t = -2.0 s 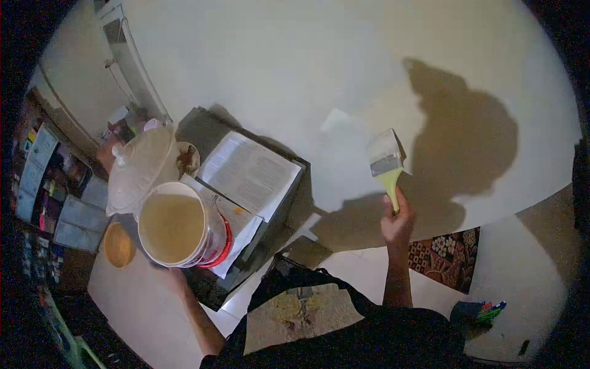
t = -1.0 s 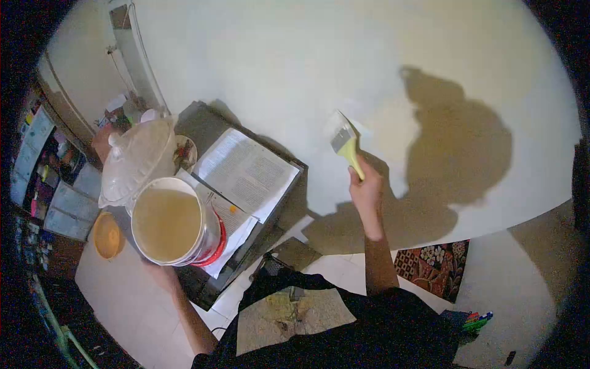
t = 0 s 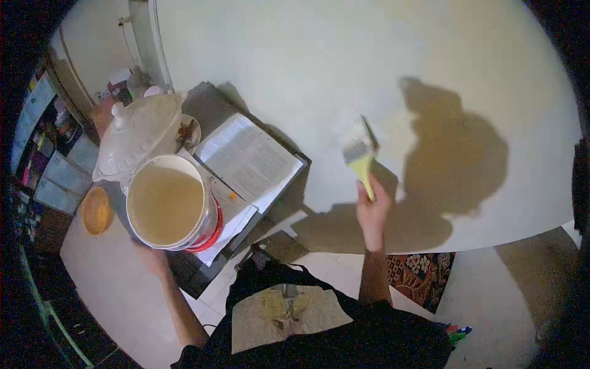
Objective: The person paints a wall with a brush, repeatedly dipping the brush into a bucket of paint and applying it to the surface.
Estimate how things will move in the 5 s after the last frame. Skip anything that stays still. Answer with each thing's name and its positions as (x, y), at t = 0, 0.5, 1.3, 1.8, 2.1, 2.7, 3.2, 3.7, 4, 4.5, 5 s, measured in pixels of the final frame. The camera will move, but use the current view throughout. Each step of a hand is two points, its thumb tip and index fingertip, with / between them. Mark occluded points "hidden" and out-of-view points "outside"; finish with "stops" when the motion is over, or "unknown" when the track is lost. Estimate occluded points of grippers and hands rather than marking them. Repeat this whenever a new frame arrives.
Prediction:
paintbrush with yellow-green handle: (360, 159) (365, 163) (338, 136) (336, 142) (373, 169) (387, 181) (395, 185) (382, 177) (369, 191) (326, 180) (314, 192)
left hand: (153, 234)/(135, 234) (151, 232)/(133, 235) (151, 231)/(130, 235) (150, 232)/(133, 236) (149, 231)/(132, 237) (151, 230)/(132, 234) (151, 232)/(133, 235) (151, 232)/(133, 235) (137, 246)/(125, 246) (302, 236)/(292, 220) (314, 212)/(311, 227)
right hand: (362, 183)/(369, 171) (365, 190)/(375, 177) (341, 158)/(348, 146) (343, 167)/(351, 155) (365, 189)/(371, 177) (382, 204)/(391, 191) (390, 211)/(400, 200) (381, 200)/(389, 192) (370, 217)/(368, 215) (323, 209)/(317, 201) (307, 221)/(311, 209)

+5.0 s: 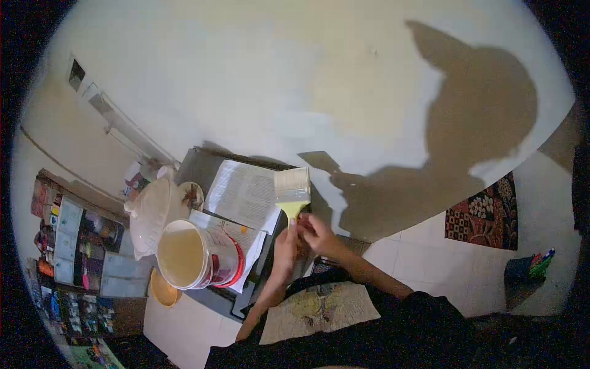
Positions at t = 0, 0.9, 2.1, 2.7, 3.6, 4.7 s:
paintbrush with yellow-green handle: (292, 201) (289, 156) (275, 141) (276, 171) (254, 120) (263, 141)
left hand: (291, 220)/(302, 233) (288, 177)/(281, 186) (272, 160)/(266, 171) (274, 188)/(267, 189) (255, 141)/(247, 158) (257, 150)/(243, 168)
right hand: (299, 229)/(302, 215) (350, 247)/(352, 237) (368, 256)/(367, 253) (372, 258)/(373, 256) (373, 262)/(373, 260) (374, 268)/(375, 260)

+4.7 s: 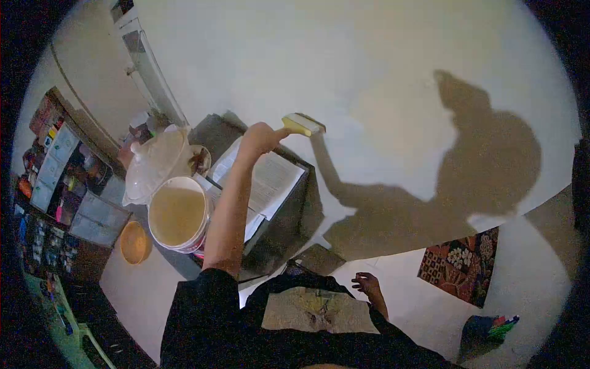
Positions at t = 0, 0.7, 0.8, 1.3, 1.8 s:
paintbrush with yellow-green handle: (297, 126) (290, 108) (292, 121) (286, 141) (293, 138)
left hand: (290, 133)/(268, 146) (289, 128)/(277, 131) (291, 142)/(280, 145) (280, 160)/(263, 163) (289, 155)/(274, 163)
right hand: (355, 281)/(357, 274) (499, 316)/(438, 347) (512, 336)/outside (515, 305)/(464, 350) (407, 262)/(328, 279)

